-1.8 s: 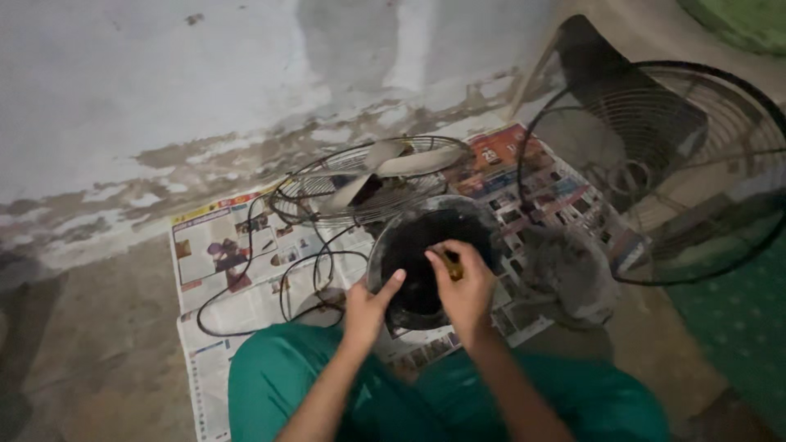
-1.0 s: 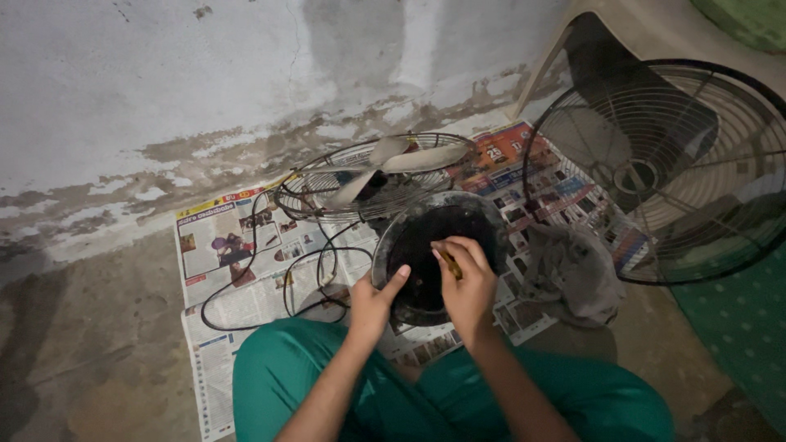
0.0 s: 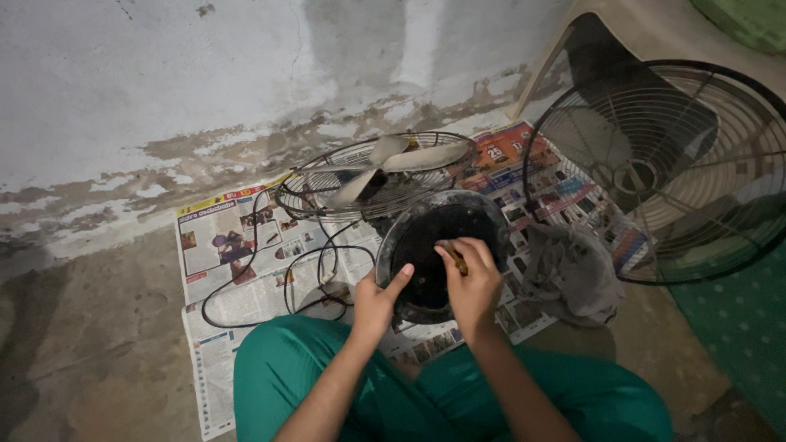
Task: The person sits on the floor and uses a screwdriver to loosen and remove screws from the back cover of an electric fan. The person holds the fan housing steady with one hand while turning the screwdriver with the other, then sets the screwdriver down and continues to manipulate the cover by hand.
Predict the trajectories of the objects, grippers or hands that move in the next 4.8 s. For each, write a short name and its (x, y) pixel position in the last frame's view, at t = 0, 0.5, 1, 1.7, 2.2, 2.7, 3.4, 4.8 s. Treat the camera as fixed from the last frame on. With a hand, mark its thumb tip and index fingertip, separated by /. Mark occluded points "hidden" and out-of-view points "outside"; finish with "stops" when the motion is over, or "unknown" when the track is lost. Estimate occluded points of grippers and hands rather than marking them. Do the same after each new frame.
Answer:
yellow-handled screwdriver: (458, 260) (458, 261) (457, 260) (459, 259) (460, 259) (438, 252) (455, 258) (455, 253)

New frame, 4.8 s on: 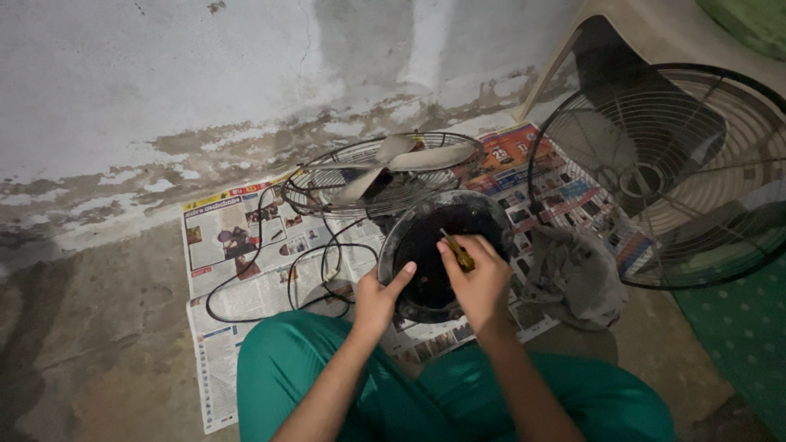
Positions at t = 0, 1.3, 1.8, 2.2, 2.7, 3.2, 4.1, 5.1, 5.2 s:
yellow-handled screwdriver: (458, 252) (462, 252) (461, 259) (463, 261) (468, 262) (464, 274) (467, 268) stops
right hand: (444, 246)/(451, 238) (445, 245)/(460, 234) (446, 248)/(451, 240) (447, 252)/(453, 243) (448, 252)/(453, 242) (449, 261)/(455, 247) (449, 256)/(450, 247) stops

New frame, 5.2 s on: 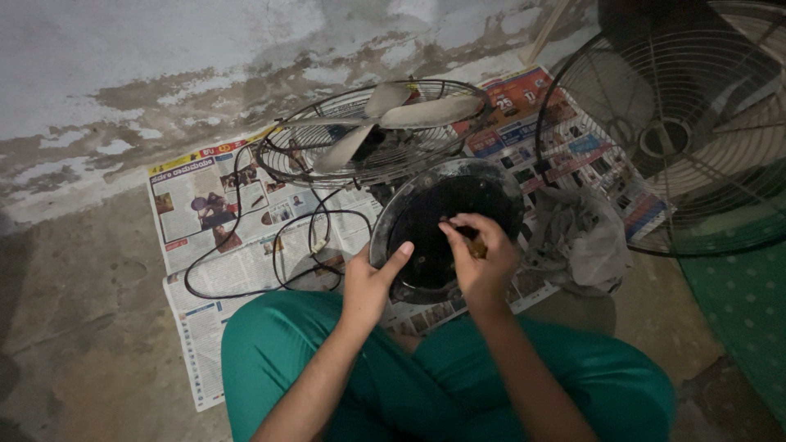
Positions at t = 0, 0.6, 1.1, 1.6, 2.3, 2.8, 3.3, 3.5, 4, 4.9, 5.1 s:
yellow-handled screwdriver: (474, 246) (476, 242) (449, 253) (464, 248) (468, 234) (450, 250) (460, 245) (462, 247) (458, 250) (466, 243) (459, 247)
right hand: (447, 228)/(458, 217) (453, 227)/(459, 207) (464, 233)/(446, 215) (449, 224)/(449, 217) (447, 220)/(455, 208) (438, 233)/(442, 218) (451, 228)/(445, 215) (449, 227)/(443, 217) (450, 227)/(444, 213) (445, 222)/(444, 209) (437, 233)/(441, 215)

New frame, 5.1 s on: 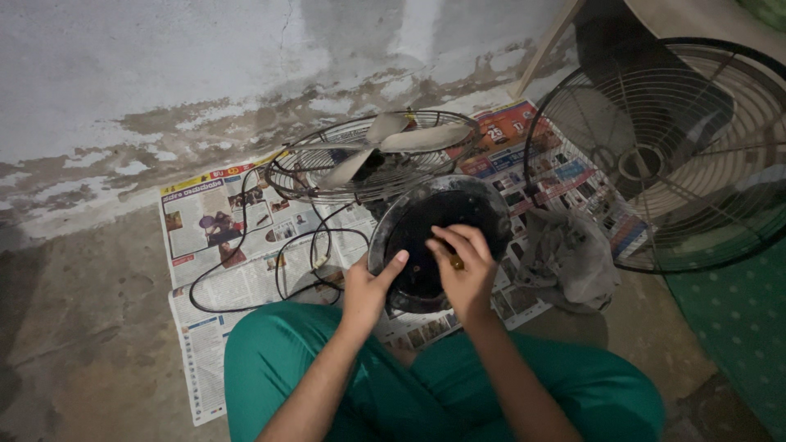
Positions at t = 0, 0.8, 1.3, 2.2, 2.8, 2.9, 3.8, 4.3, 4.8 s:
right hand: (433, 246)/(437, 230) (451, 243)/(436, 231) (440, 240)/(447, 226) (435, 244)/(448, 229) (435, 243)/(438, 232) (436, 244)/(439, 233) (438, 241)/(442, 228) (447, 239)/(445, 226) (448, 243)/(441, 228)

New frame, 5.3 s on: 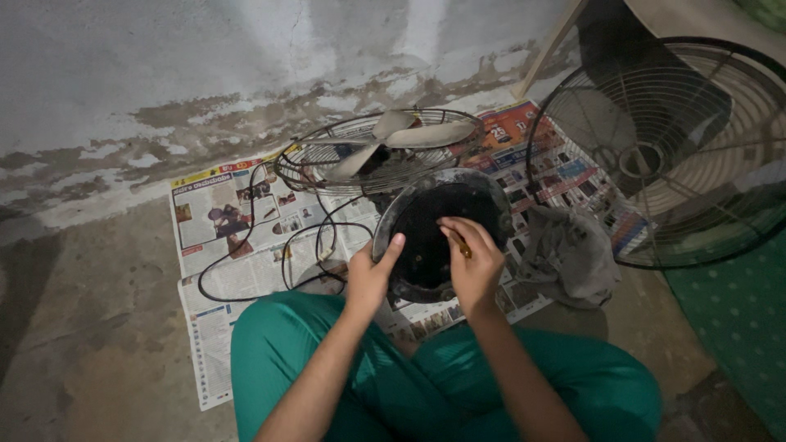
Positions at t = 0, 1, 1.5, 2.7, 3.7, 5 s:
yellow-handled screwdriver: (461, 244) (475, 206) (463, 197) (444, 206) (473, 199) hidden
small metal screw: hidden (431, 194) (421, 182) (405, 173) (280, 204) hidden
left hand: (399, 237)/(396, 242) (400, 237)/(395, 242) (386, 235)/(354, 219) (396, 178)/(402, 170) (272, 207)/(268, 208) (273, 212)/(270, 200)
right hand: (449, 229)/(448, 218) (434, 205)/(438, 197) (424, 194)/(429, 186) (411, 202)/(426, 170) (443, 198)/(457, 171) (447, 208)/(460, 177)

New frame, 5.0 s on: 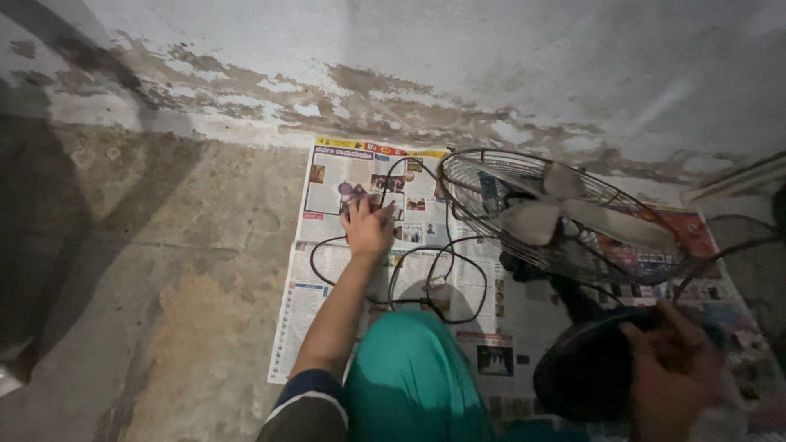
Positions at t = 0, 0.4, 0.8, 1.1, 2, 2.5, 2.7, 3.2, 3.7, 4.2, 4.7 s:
yellow-handled screwdriver: hidden (672, 343) (685, 336) (749, 374) (684, 353) (659, 377) (671, 366) (690, 355) (704, 364) (701, 372) (725, 384)
table fan with round black base: (604, 341) (616, 343) (643, 352) (624, 342) (582, 313) (571, 324) (573, 321) (570, 323) (581, 327) (582, 329) (578, 323)
left hand: (389, 222)/(392, 209) (439, 234)/(438, 219) (629, 341)/(588, 315) (594, 321)/(565, 306) (520, 316)/(510, 325) (506, 335)/(510, 324) (500, 342)/(511, 332) (539, 352)/(523, 325) (548, 357)/(532, 339) (547, 386)/(531, 342) (555, 382)/(536, 342)
right hand: (624, 336)/(661, 313) (630, 314)/(653, 320) (651, 320)/(673, 297) (727, 351)/(712, 353) (656, 343)/(652, 340) (630, 375)/(643, 381) (638, 365)/(651, 382) (661, 346)/(663, 335) (674, 350)/(673, 341) (665, 364)/(670, 362) (703, 387)/(734, 370)

